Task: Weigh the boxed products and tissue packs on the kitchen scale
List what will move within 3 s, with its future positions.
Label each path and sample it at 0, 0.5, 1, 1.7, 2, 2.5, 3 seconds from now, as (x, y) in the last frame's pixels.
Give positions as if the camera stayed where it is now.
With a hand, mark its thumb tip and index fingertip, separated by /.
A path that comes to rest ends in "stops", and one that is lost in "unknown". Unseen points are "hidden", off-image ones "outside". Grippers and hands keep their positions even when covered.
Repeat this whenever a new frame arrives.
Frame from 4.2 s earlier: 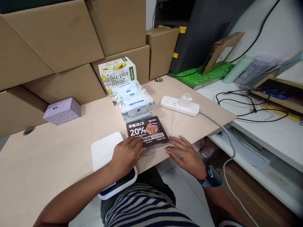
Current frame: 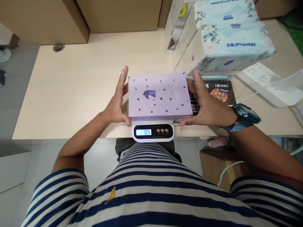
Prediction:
purple patterned box: (159, 96) (159, 95) outside (241, 78) (236, 83) (234, 85) (231, 87)
left hand: (134, 106)/(127, 70) (140, 113)/(127, 72) (235, 103)/outside (198, 108)/(206, 60) (195, 117)/(203, 64) (197, 116)/(198, 72) (197, 115)/(200, 80)
right hand: (180, 128)/(193, 69) (176, 125)/(190, 63) outside (236, 112)/(302, 55) (231, 111)/(289, 61) (258, 111)/(247, 85) (268, 110)/(242, 86)

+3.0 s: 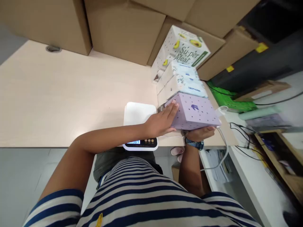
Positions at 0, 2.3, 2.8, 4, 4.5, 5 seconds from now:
purple patterned box: (193, 112) (196, 110) (191, 111) (193, 110) (193, 110) (166, 107)
left hand: (175, 129)/(176, 105) (185, 104)/(172, 109) (184, 107)/(173, 111) (182, 109)/(177, 112) (184, 108)/(170, 98) (127, 129)/(145, 99)

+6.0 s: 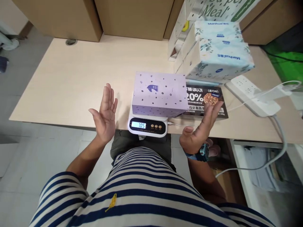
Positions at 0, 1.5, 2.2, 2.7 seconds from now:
purple patterned box: (160, 94) (160, 94) (139, 89) (110, 64)
left hand: (85, 115)/(111, 86) (101, 90)/(116, 79) (121, 113)/(120, 96) (104, 76)/(97, 68)
right hand: (184, 131)/(211, 105) (196, 128)/(208, 100) (151, 117)/(164, 86) (119, 79)/(115, 61)

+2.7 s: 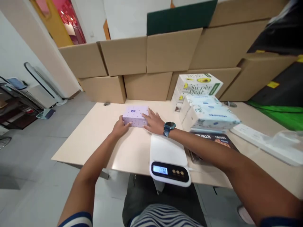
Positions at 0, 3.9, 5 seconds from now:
purple patterned box: (135, 115) (144, 105) (144, 105)
dark BUJI oat crisp box: (215, 143) (174, 140) (176, 139)
right hand: (142, 125)/(139, 114) (187, 174)/(204, 144) (201, 171)/(202, 144)

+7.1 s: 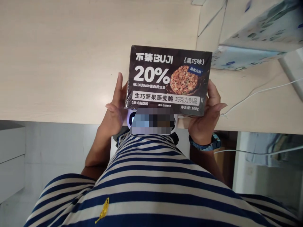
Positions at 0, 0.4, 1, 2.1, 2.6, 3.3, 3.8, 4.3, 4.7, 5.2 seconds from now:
dark BUJI oat crisp box: (169, 81) (170, 81) (171, 81) (171, 80) (172, 80) (172, 78) hidden outside outside hidden
left hand: (103, 106)/(126, 74) (106, 103)/(126, 73) (109, 103)/(131, 76) (106, 106)/(121, 67) (107, 106)/(122, 67) (95, 107)/(115, 71) unknown
right hand: (221, 110)/(205, 81) (225, 110)/(207, 81) (223, 114)/(207, 82) (224, 108)/(207, 82) (224, 112)/(209, 79) (218, 114)/(221, 80) unknown

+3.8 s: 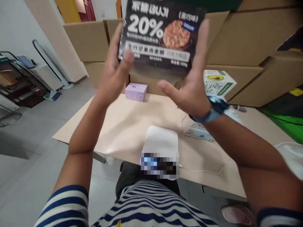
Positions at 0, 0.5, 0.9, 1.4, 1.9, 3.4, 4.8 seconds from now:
dark BUJI oat crisp box: (162, 37) (136, 88) (137, 85) (139, 79) (139, 79) hidden hidden
blue floral Manhua tissue pack: (225, 120) (225, 120) (225, 120) (225, 120) (211, 111) (175, 137) (173, 134)
left hand: (130, 77)/(134, 39) (132, 90)/(130, 83) (130, 87)/(134, 84) (159, 89)/(149, 78) (209, 127)/(205, 107) (138, 138)/(151, 133) (139, 139)/(146, 131)

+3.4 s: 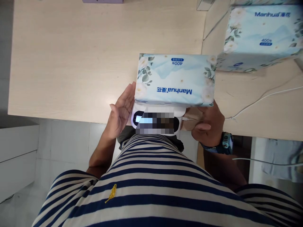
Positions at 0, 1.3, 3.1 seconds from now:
left hand: (109, 103)/(134, 85) (111, 104)/(126, 81) (114, 104)/(129, 82)
right hand: (197, 132)/(196, 88) (196, 126)/(200, 86) (197, 119)/(193, 81)

